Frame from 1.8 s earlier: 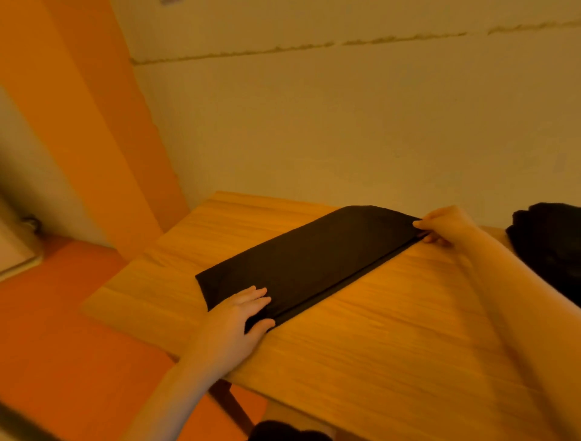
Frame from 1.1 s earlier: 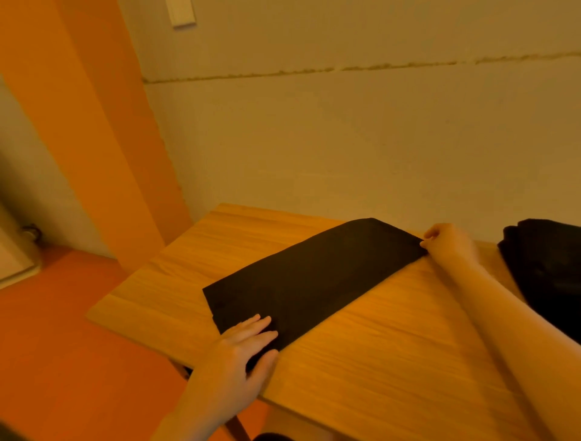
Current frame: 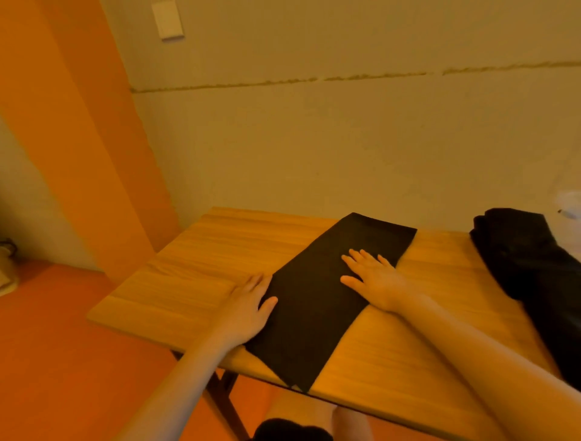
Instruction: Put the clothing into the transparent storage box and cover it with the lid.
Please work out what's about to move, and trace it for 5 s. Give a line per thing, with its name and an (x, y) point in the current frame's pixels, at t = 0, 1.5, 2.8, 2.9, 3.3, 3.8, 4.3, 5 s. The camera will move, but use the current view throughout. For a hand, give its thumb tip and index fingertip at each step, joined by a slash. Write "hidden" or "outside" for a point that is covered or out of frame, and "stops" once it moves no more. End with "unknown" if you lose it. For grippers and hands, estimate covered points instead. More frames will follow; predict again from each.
single black garment: (325, 291) (367, 301) (381, 334) (384, 336) (398, 355) (368, 305) (368, 310) (370, 299)
left hand: (274, 292)/(268, 266) (305, 356)/(315, 352) (338, 392)/(347, 387) (335, 355)/(351, 372) (340, 281)/(352, 286) (338, 245)/(338, 247) (331, 244)/(332, 247) (329, 295)/(319, 308)
right hand: (340, 276)/(341, 253) outside/(395, 407) (443, 422)/(430, 413) (454, 387)/(449, 388) (479, 302)/(459, 291) (391, 248)/(387, 246) (392, 245)/(388, 242) (407, 303)/(416, 312)

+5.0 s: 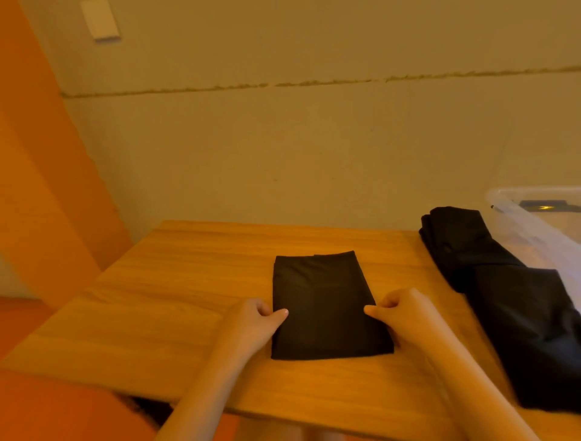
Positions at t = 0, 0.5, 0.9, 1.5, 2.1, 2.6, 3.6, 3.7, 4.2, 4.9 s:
single black garment: (327, 307) (326, 315) (324, 313) (328, 312) (328, 313) (324, 309) (343, 334) (343, 325) stops
left hand: (286, 307)/(276, 323) (280, 327)/(274, 324) (310, 345)/(303, 304) (297, 278)/(281, 255) (319, 288)/(312, 262) (308, 386)/(313, 318) (303, 297)/(306, 300) (306, 283)/(307, 290) (301, 287)/(293, 293) (302, 290)/(302, 259)
right hand: (363, 308)/(372, 316) (370, 315)/(375, 312) (342, 348)/(342, 305) (354, 265)/(358, 264) (327, 277)/(332, 254) (338, 371)/(329, 313) (380, 315)/(378, 305) (375, 303)/(377, 302) (378, 296)/(384, 295) (363, 302)/(367, 264)

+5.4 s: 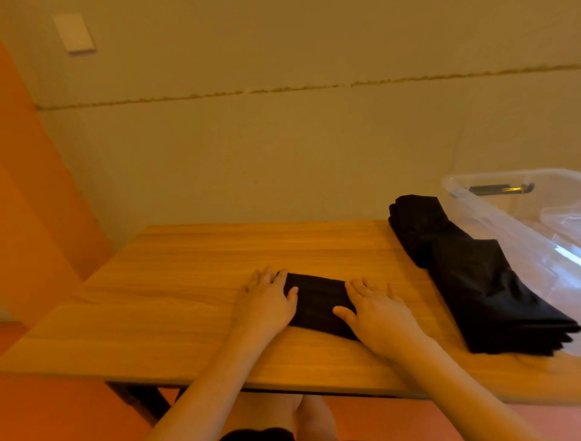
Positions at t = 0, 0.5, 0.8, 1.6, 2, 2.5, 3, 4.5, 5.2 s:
single black garment: (320, 306) (305, 311) (308, 317) (343, 276) (386, 198) (453, 136) outside (497, 213) (524, 202)
left hand: (296, 284)/(282, 262) (275, 280)/(254, 280) (286, 286)/(269, 285) (342, 230)/(348, 218) (371, 158)/(373, 163) (446, 106)/(442, 118) (533, 112)/(522, 127) (486, 189)/(456, 175) (478, 258)/(432, 265)
right hand: (334, 304)/(347, 275) (332, 323)/(332, 287) (338, 331)/(338, 294) (338, 245)/(334, 236) (389, 164)/(380, 158) (464, 125)/(454, 116) outside/(558, 118) (472, 240)/(469, 223) (519, 202)/(495, 192)

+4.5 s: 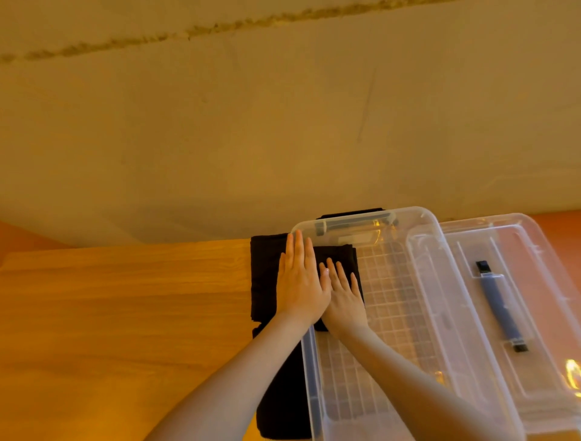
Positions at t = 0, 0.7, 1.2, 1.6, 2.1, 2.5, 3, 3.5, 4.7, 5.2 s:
single black garment: (336, 277) (338, 303) (338, 303) (338, 303) hidden hidden hidden hidden hidden hidden
stack of folded black clothes: (285, 391) (285, 391) (285, 390) (255, 366) (325, 317) (355, 285) (339, 292) (337, 289) (339, 287) (337, 292)
left hand: (323, 262)/(304, 232) (284, 353)/(261, 336) (297, 360)/(287, 350) (254, 335)/(239, 314) (307, 264)/(315, 268) (340, 252)/(321, 249) (313, 270)/(286, 239) (312, 271)/(287, 239) (315, 270)/(292, 240) (317, 268)/(293, 238)
right hand: (314, 293)/(323, 264) (298, 351)/(303, 306) (297, 354)/(304, 308) (285, 337)/(306, 274) (349, 336)/(333, 282) (370, 285)/(371, 266) (348, 295)/(352, 264) (338, 280)/(351, 257) (313, 285)/(320, 250) (308, 289)/(315, 253)

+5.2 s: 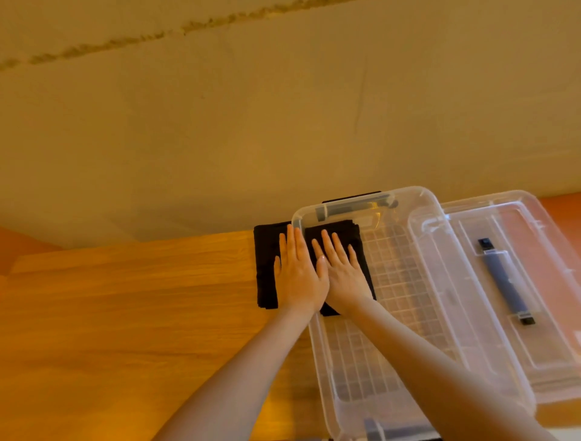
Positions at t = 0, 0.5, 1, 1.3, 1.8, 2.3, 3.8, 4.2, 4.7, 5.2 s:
stack of folded black clothes: (269, 264) (283, 266) (280, 265) (251, 251) (330, 237) (402, 263) (399, 264) (396, 260) (269, 257) (269, 257)
left hand: (320, 250)/(295, 222) (277, 255)/(263, 254) (285, 247)/(286, 255) (248, 237)/(240, 235) (316, 211)/(321, 218) (377, 247)/(362, 238) (382, 281)/(370, 245) (366, 274)/(351, 241) (360, 261)/(341, 230) (343, 246)/(335, 210)
right hand: (312, 272)/(317, 237) (301, 281)/(307, 249) (301, 282)/(308, 251) (296, 277)/(307, 245) (358, 249)/(342, 206) (417, 267)/(432, 243) (412, 301)/(446, 285) (384, 292)/(386, 267) (376, 256)/(386, 242) (383, 263)/(398, 233)

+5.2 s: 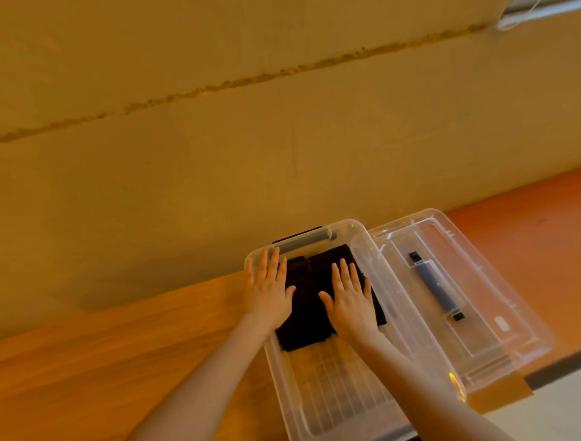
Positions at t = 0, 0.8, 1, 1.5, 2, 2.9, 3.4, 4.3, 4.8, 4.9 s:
transparent storage box: (345, 336) (246, 311) (247, 319) (258, 329) (265, 331) stops
transparent lid with black handle: (437, 286) (437, 286) (437, 286) (437, 286) (437, 286) (353, 237) (278, 294) (261, 312) stops
left hand: (294, 280)/(283, 248) (200, 340)/(182, 307) (217, 367)/(205, 334) (311, 389)/(298, 358) (344, 399)/(324, 347) (245, 209)/(227, 193) (153, 309)/(163, 324) (164, 345)/(166, 343) (167, 340)/(171, 351) (166, 342)/(163, 357)
right hand: (327, 289)/(339, 259) (228, 404)/(259, 318) (260, 402)/(276, 319) (385, 337)/(397, 303) (412, 345)/(403, 332) (550, 207)/(488, 198) (339, 187)/(331, 182) (329, 271)/(330, 249) (327, 276)/(345, 280) (329, 275)/(344, 282)

